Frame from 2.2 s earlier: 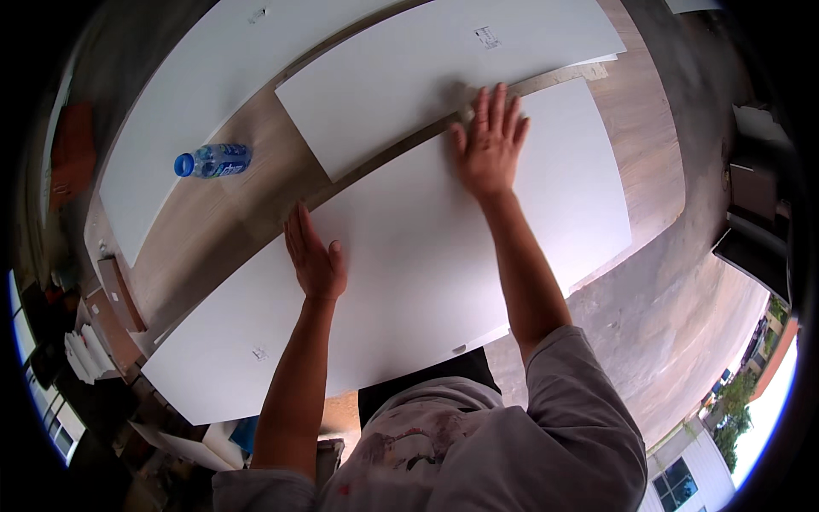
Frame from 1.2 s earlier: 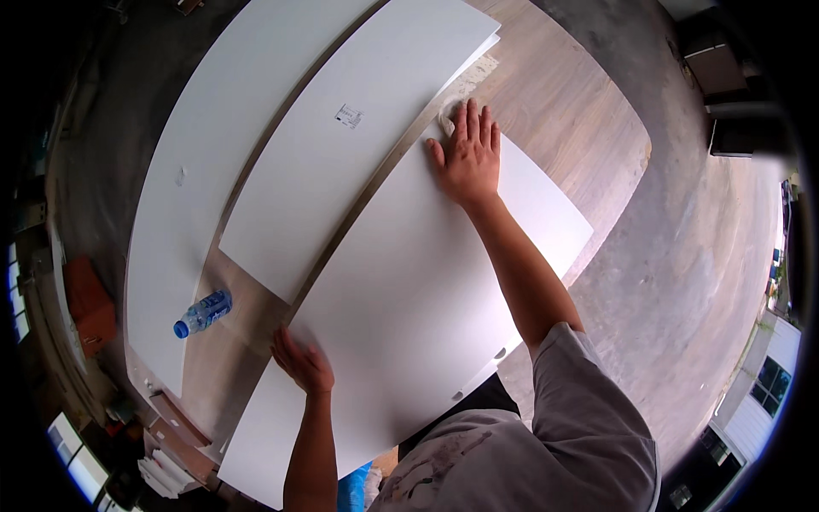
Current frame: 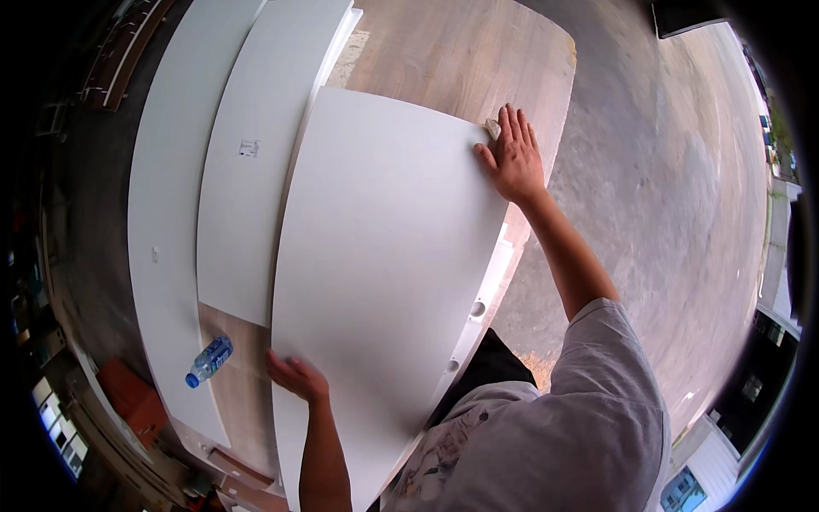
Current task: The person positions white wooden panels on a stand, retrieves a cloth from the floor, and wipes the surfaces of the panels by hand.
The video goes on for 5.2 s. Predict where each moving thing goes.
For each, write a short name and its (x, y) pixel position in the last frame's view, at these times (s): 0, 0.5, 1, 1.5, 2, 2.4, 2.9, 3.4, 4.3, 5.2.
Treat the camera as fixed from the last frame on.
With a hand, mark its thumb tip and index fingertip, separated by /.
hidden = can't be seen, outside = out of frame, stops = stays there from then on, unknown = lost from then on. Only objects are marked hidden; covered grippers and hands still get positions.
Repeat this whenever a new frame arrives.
small off-white cloth: (496, 131) (442, 224) (489, 127) (397, 191) (399, 337) (367, 456) (382, 442) (464, 280) (290, 223) (293, 286)
left hand: (297, 357)/(272, 350) (294, 355)/(270, 348) (294, 352)/(270, 345) (294, 352)/(270, 346) (302, 358)/(277, 346) (317, 460)/(299, 460) unknown
right hand: (476, 142)/(506, 106) (455, 262)/(451, 219) (466, 155)/(490, 115) (408, 221)/(400, 180) (407, 359)/(395, 327) (390, 462)/(369, 451) (397, 448)/(382, 430) (457, 298)/(469, 258) (285, 239)/(279, 194) (293, 299)/(274, 265)

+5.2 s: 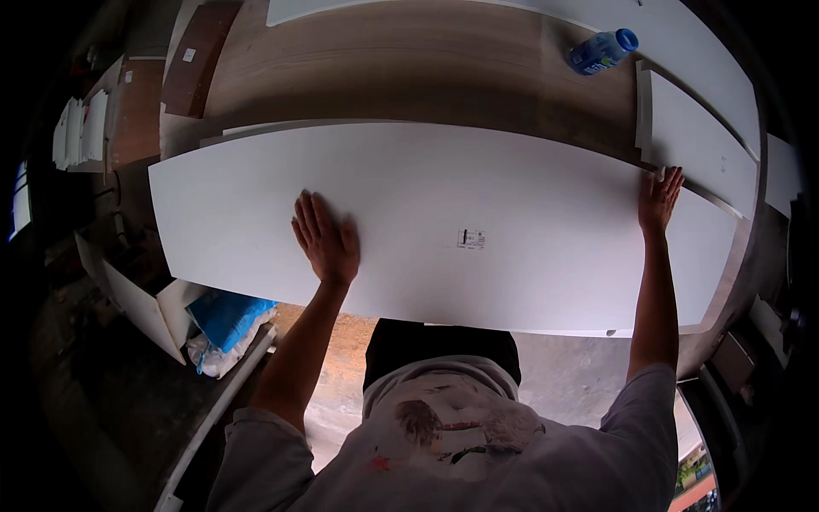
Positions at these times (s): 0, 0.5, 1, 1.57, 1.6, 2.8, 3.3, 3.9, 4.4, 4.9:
small off-white cloth: (660, 175) (348, 122) (226, 145) (206, 141) (196, 146) (165, 188) (176, 241) (165, 188) (192, 284) (173, 234)
left hand: (352, 218)/(316, 195) (322, 257)/(304, 223) (183, 248)/(168, 243) (190, 246)/(176, 239) (197, 250)/(184, 240) (217, 258)/(209, 244) (219, 257)/(212, 243) (214, 255)/(206, 241) (232, 270)/(225, 252) (239, 270)/(229, 252)
right hand: (649, 171)/(679, 166) (339, 140)/(351, 96) (230, 162)/(229, 123) (210, 158)/(204, 124) (200, 162)/(192, 129) (168, 198)/(155, 176) (178, 243)/(166, 223) (171, 195)/(167, 186) (193, 278)/(181, 267) (171, 234)/(163, 224)

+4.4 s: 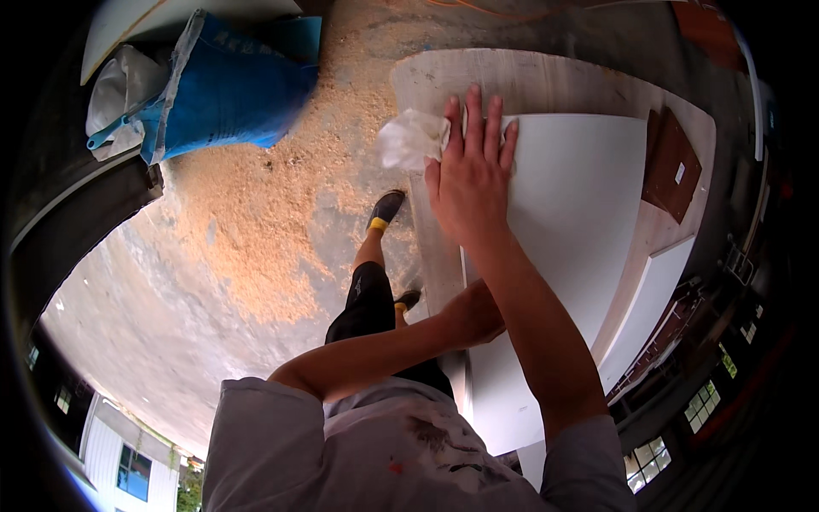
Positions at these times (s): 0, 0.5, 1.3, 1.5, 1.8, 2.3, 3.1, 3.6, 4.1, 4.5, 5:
small off-white cloth: (413, 138) (564, 156) (467, 125) (455, 109) (458, 119) (449, 150) (448, 177) (471, 351) (473, 371) (480, 266) (524, 383)
left hand: (513, 315)/(528, 292) (509, 317)/(528, 298) (513, 319)/(519, 306) (506, 319)/(519, 304) (511, 318)/(518, 303) (507, 318)/(523, 293) (450, 140)/(443, 77) (525, 197)/(542, 163) (489, 371)/(515, 351) (515, 111)/(536, 67) (458, 406)/(477, 400)
right hand: (440, 154)/(459, 108) (572, 165)/(592, 138) (460, 156)/(455, 130) (457, 147)/(450, 121) (455, 153)/(448, 132) (457, 173)/(461, 138) (447, 192)/(490, 147) (463, 361)/(499, 348) (460, 375)/(502, 371) (463, 271)/(514, 259) (518, 382)/(540, 385)

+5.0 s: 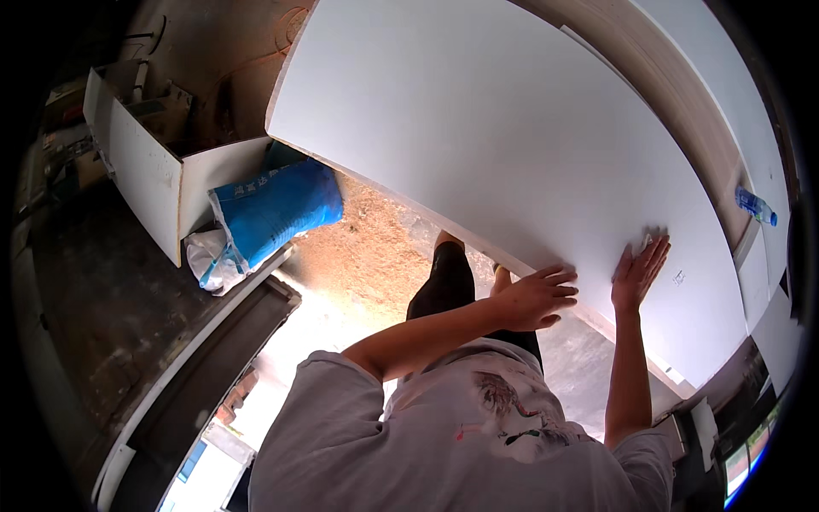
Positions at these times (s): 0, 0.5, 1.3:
small off-white cloth: (644, 244) (363, 118) (379, 139)
left hand: (558, 316)/(577, 296) (363, 169)/(334, 137) (413, 99)/(370, 69)
right hand: (631, 246)/(659, 231) (361, 156)/(367, 101) (643, 209)/(669, 198)

